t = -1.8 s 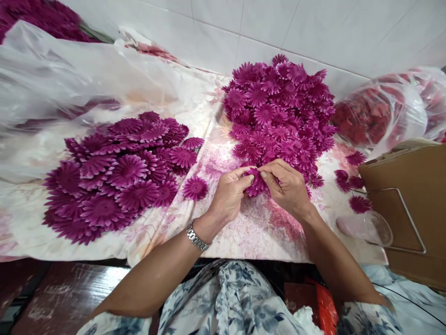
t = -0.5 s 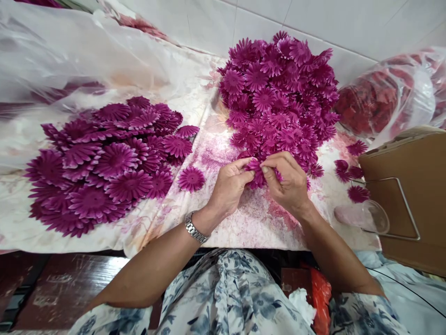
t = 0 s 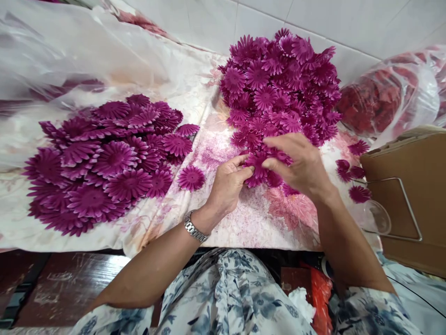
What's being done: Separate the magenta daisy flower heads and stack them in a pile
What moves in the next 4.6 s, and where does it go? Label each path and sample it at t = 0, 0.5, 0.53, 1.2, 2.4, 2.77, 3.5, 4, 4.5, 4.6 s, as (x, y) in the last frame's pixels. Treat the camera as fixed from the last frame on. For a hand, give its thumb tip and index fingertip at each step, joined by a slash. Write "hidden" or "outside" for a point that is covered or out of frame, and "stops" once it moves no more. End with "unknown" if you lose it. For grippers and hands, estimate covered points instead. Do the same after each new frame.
small stack of magenta daisy heads: (256, 170) (256, 174) (256, 173) (260, 175) (251, 184) (251, 183) (248, 189) (239, 185) (245, 187) (243, 183)
magenta daisy head: hidden hidden hidden hidden hidden hidden (272, 177) (318, 122) hidden hidden
magenta daisy head: hidden hidden hidden hidden hidden hidden hidden (252, 165) (267, 158) (291, 125)
left hand: (259, 169)/(257, 156) (254, 166)/(256, 160) (254, 165)/(256, 159) (261, 175)/(261, 160) (264, 166)/(261, 165) (262, 170)/(259, 170) (261, 171)/(259, 173) (250, 164)/(242, 172) (258, 163)/(254, 167) (252, 158)/(252, 165)
right hand: (267, 153)/(266, 144) (287, 129)/(284, 127) (282, 137)/(278, 137) (281, 150)/(278, 160) (276, 153)/(273, 162) (267, 168)/(264, 175) (275, 168)/(274, 171) (329, 117)/(321, 124) (275, 154)/(269, 156) (295, 131)/(290, 126)

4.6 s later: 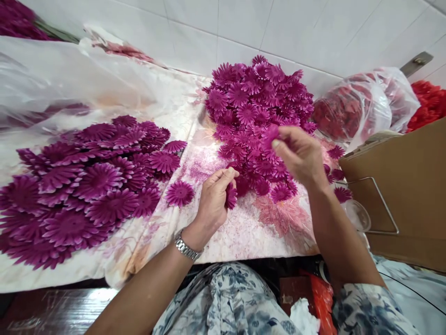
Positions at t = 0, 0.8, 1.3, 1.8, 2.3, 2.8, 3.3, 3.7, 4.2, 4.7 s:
small stack of magenta daisy heads: (231, 195) (252, 191) (248, 213) (239, 207) (237, 212) stops
left hand: (237, 170)/(239, 176) (253, 194)/(251, 182) (253, 216)/(252, 202) (241, 212)/(243, 202) (239, 213)/(240, 203) (240, 213)/(240, 203) (240, 211)/(242, 207) (239, 210)/(241, 203) stops
right hand: (274, 143)/(269, 139) (256, 195)/(257, 187) (251, 205)/(249, 210) (237, 209)/(243, 205) (273, 150)/(275, 139) (249, 185)/(248, 192) (235, 214)/(240, 214) (270, 149)/(277, 130) (239, 202)/(243, 209) (241, 204)/(244, 199)

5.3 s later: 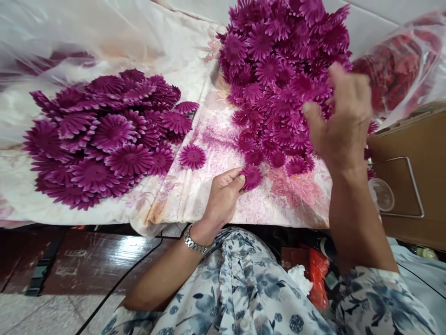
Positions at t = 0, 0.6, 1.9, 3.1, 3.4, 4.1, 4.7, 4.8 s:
small stack of magenta daisy heads: (251, 177) (253, 176) (256, 180) (257, 182) (274, 182) (252, 173) (254, 173) (252, 170)
magenta daisy head: hidden hidden hidden (279, 169) (283, 179) hidden hidden hidden
left hand: (253, 175)/(256, 169) (253, 177)/(257, 176) (250, 179)/(256, 174) (253, 180)/(259, 177) (276, 186)/(273, 185) (257, 175)/(252, 182) (254, 173)/(251, 158) (255, 174)/(249, 159)
right hand: (294, 116)/(301, 99) (295, 117)/(289, 135) (259, 165)/(263, 165) (282, 165)/(287, 172) (276, 180)/(284, 185) (318, 109)/(312, 98) (341, 87)/(335, 75) (307, 118)/(303, 112)

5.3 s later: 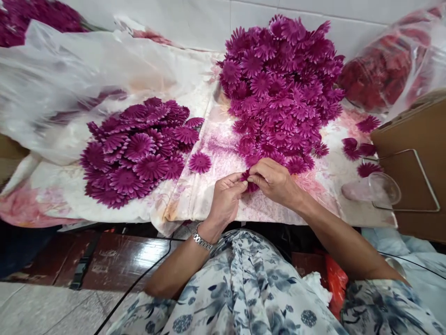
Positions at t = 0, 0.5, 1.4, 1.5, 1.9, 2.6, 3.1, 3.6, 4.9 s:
left hand: (253, 183)/(251, 177) (251, 179)/(250, 175) (251, 177)/(250, 176) (253, 178)/(250, 176) (250, 180)/(247, 180) (250, 177)/(249, 184) (250, 175)/(251, 182) (248, 176)/(247, 186) (252, 178)/(249, 180)
right hand: (249, 176)/(251, 180) (287, 108)/(288, 109) (250, 170)/(252, 176) (250, 169)/(252, 177) (291, 134)/(283, 143) (262, 160)/(262, 169) (248, 178)/(254, 180) (269, 156)/(268, 163) (253, 176)/(250, 179)

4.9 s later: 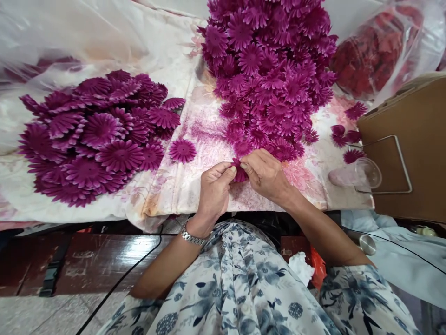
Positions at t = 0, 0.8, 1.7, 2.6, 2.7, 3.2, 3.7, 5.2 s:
right hand: (241, 165)/(238, 168) (346, 182)/(355, 175) (271, 170)/(268, 174) (274, 130)/(267, 136) (278, 124)/(274, 124) (238, 170)/(242, 174) (282, 127)/(276, 127) (242, 170)/(246, 174)

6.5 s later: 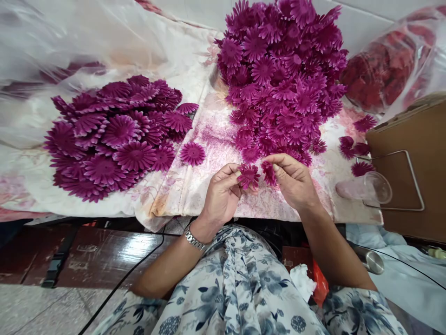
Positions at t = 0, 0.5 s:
small stack of magenta daisy heads: (248, 176) (256, 169)
magenta daisy head: (269, 172) (278, 166)
left hand: (247, 174)/(243, 172) (255, 167)/(258, 168)
right hand: (270, 166)/(263, 161) (287, 161)/(270, 157)

